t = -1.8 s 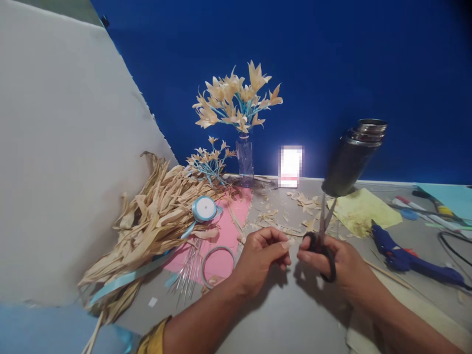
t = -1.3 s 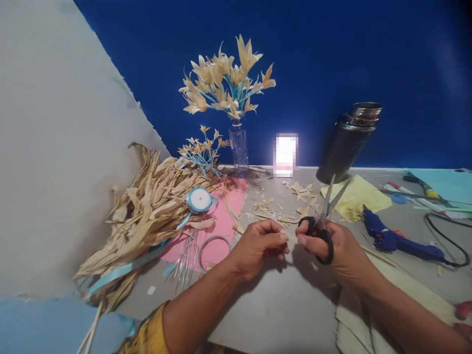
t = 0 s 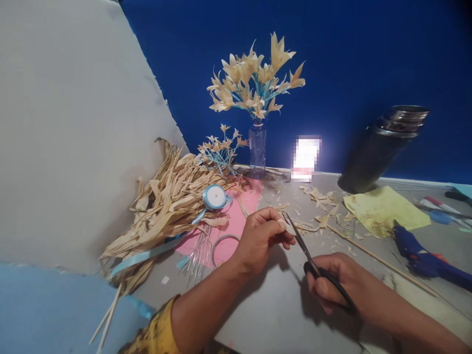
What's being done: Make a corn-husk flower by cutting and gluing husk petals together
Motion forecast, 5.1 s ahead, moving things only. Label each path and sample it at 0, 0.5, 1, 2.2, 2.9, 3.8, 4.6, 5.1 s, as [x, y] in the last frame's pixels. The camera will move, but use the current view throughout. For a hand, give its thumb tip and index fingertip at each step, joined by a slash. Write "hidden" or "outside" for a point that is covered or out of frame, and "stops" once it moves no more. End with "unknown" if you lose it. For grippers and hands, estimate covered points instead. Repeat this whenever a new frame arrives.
black-handled scissors: [312, 264] [311, 262] [312, 261] [319, 248] [310, 259] [356, 235] [335, 237] [310, 261]
small corn-husk petal: [287, 226] [287, 226] [286, 225] [300, 236] [293, 235] [313, 250] [301, 236] [291, 229]
left hand: [288, 228]/[282, 227] [288, 226]/[281, 228] [288, 225]/[281, 228] [305, 243]/[299, 244] [296, 242]/[293, 243] [313, 252]/[307, 247] [311, 239]/[301, 239] [295, 233]/[287, 235]
right hand: [301, 286]/[323, 305] [300, 286]/[327, 301] [298, 279]/[332, 299] [301, 265]/[314, 272] [300, 275]/[327, 296] [321, 253]/[325, 248] [310, 254]/[315, 253] [302, 282]/[320, 295]

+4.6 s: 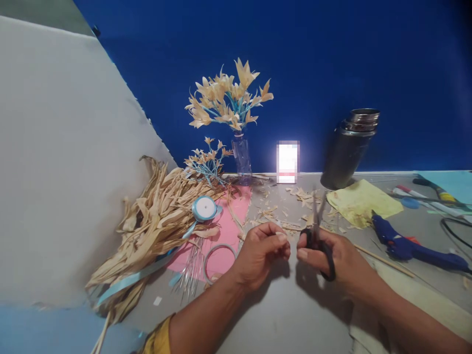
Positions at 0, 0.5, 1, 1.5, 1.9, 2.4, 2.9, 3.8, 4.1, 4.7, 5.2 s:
black-handled scissors: [316, 234] [296, 261] [296, 254] [298, 259] [322, 239] [317, 235] [296, 247] [314, 232] [323, 233] [339, 209] [348, 205]
small corn-husk petal: [284, 237] [274, 232] [275, 234] [276, 235] [293, 251] [292, 248] [282, 241] hidden hidden hidden hidden
left hand: [292, 239]/[285, 240] [277, 235]/[271, 237] [280, 236]/[274, 236] [280, 238]/[272, 240] [302, 257]/[291, 254] [298, 247]/[289, 249] [287, 238]/[279, 239] [300, 261]/[289, 258] [306, 248]/[294, 256] [300, 192]/[302, 195] [225, 268]/[223, 288]
right hand: [294, 254]/[300, 252] [288, 282]/[308, 292] [290, 282]/[306, 286] [289, 279]/[318, 293] [297, 256]/[301, 251] [291, 251]/[298, 246] [285, 264]/[302, 276] [296, 253]/[299, 250] [299, 241]/[304, 241] [316, 213]/[318, 221] [325, 212]/[328, 220]

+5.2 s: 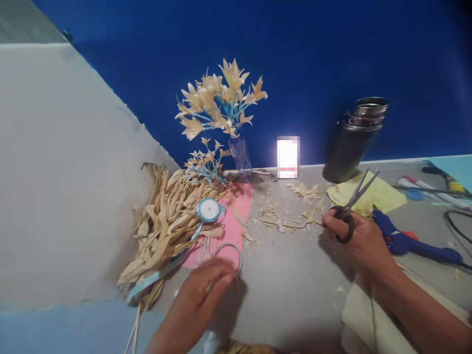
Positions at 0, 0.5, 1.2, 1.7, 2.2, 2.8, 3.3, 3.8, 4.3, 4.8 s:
black-handled scissors: [347, 209] [352, 208] [338, 214] [317, 225] [315, 237] [305, 242] [305, 242] [307, 240] [302, 243] [314, 227]
long forked corn husk: [240, 218] [240, 218] [227, 223] [253, 233] [275, 236] [222, 215] [232, 206] [235, 220] stops
narrow corn-husk strip: hidden hidden hidden hidden [306, 235] [298, 247] [297, 245] [299, 242] [294, 246] [297, 240]
left hand: [229, 279]/[228, 294] [242, 238]/[241, 242] [232, 244]/[231, 236] [262, 247]/[262, 255] [287, 246]/[286, 255] [235, 220]/[234, 228] [236, 217]/[235, 227] [201, 343]/[200, 343] [293, 253]/[292, 250] [298, 247]/[296, 254]
right hand: [323, 217]/[326, 222] [325, 215]/[331, 222] [316, 223]/[322, 225] [300, 240]/[305, 239] [298, 254]/[303, 252] [293, 267]/[296, 266] [295, 261]/[305, 264] [297, 259]/[307, 262] [292, 264]/[298, 263] [298, 245]/[302, 238]

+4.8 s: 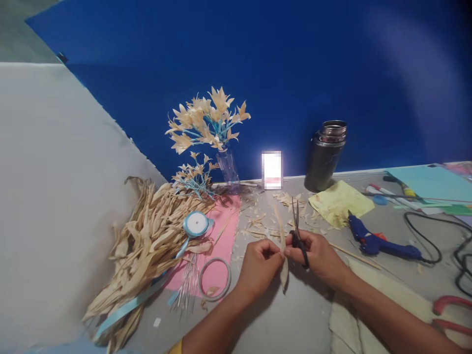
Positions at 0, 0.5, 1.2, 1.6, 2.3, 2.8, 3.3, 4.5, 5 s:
black-handled scissors: [297, 234] [300, 234] [299, 236] [306, 227] [307, 232] [312, 230] [309, 233] [286, 258] [298, 293]
narrow corn-husk strip: [283, 248] [289, 243] [289, 245] [289, 239] [294, 256] [297, 256] [301, 265] [263, 232] [286, 255]
left hand: [285, 255]/[282, 263] [285, 253]/[282, 252] [289, 251]/[288, 256] [292, 255]/[282, 256] [300, 257]/[294, 249] [299, 268]/[301, 273] [304, 277]/[308, 286] [280, 245]/[277, 251] [290, 261]/[290, 275]
right hand: [283, 253]/[287, 246] [287, 251]/[291, 248] [290, 253]/[291, 248] [297, 240]/[298, 237] [289, 245]/[294, 242] [292, 248]/[296, 240] [291, 244]/[301, 248] [292, 264]/[285, 258] [293, 283]/[273, 244]

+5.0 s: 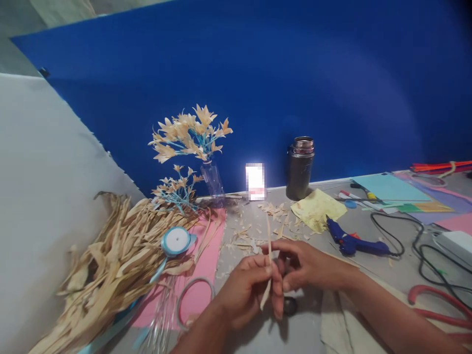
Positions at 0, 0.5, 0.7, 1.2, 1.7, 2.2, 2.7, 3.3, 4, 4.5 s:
narrow corn-husk strip: [269, 260] [282, 264] [282, 268] [274, 275] [278, 276] [277, 269] [275, 268] [285, 238] [270, 250] [271, 262]
left hand: [273, 265]/[274, 281] [281, 284]/[289, 292] [284, 286]/[292, 300] [281, 274]/[285, 286] [278, 278]/[282, 292] [278, 277]/[283, 292] [278, 271]/[283, 286] [294, 291]/[279, 292] [260, 253]/[264, 265] [274, 262]/[264, 256]
right hand: [278, 290]/[258, 253] [279, 248]/[285, 259] [278, 247]/[296, 256] [273, 253]/[266, 252] [283, 235]/[296, 261] [277, 245]/[285, 258] [280, 253]/[264, 245] [275, 245]/[286, 257] [278, 260]/[283, 267] [269, 261]/[272, 265]

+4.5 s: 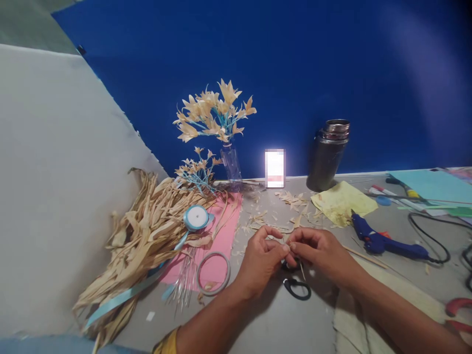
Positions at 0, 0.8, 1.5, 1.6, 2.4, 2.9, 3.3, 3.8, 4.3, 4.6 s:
narrow corn-husk strip: [289, 247] [287, 248] [287, 234] [288, 233] [277, 256] [278, 266] [276, 269] [274, 266] stops
left hand: [293, 247]/[282, 240] [289, 246]/[287, 255] [286, 236]/[283, 242] [281, 233]/[279, 236] [285, 245]/[280, 247] [298, 249]/[291, 253] [298, 256]/[291, 261] [295, 256]/[289, 260] [296, 253]/[295, 258] [296, 257]/[300, 253]
right hand: [287, 245]/[289, 250] [290, 248]/[286, 247] [295, 238]/[292, 241] [297, 234]/[294, 240] [290, 251]/[283, 259] [288, 250]/[291, 245] [287, 263]/[300, 261] [294, 250]/[296, 257] [301, 239]/[301, 244] [304, 234]/[303, 238]

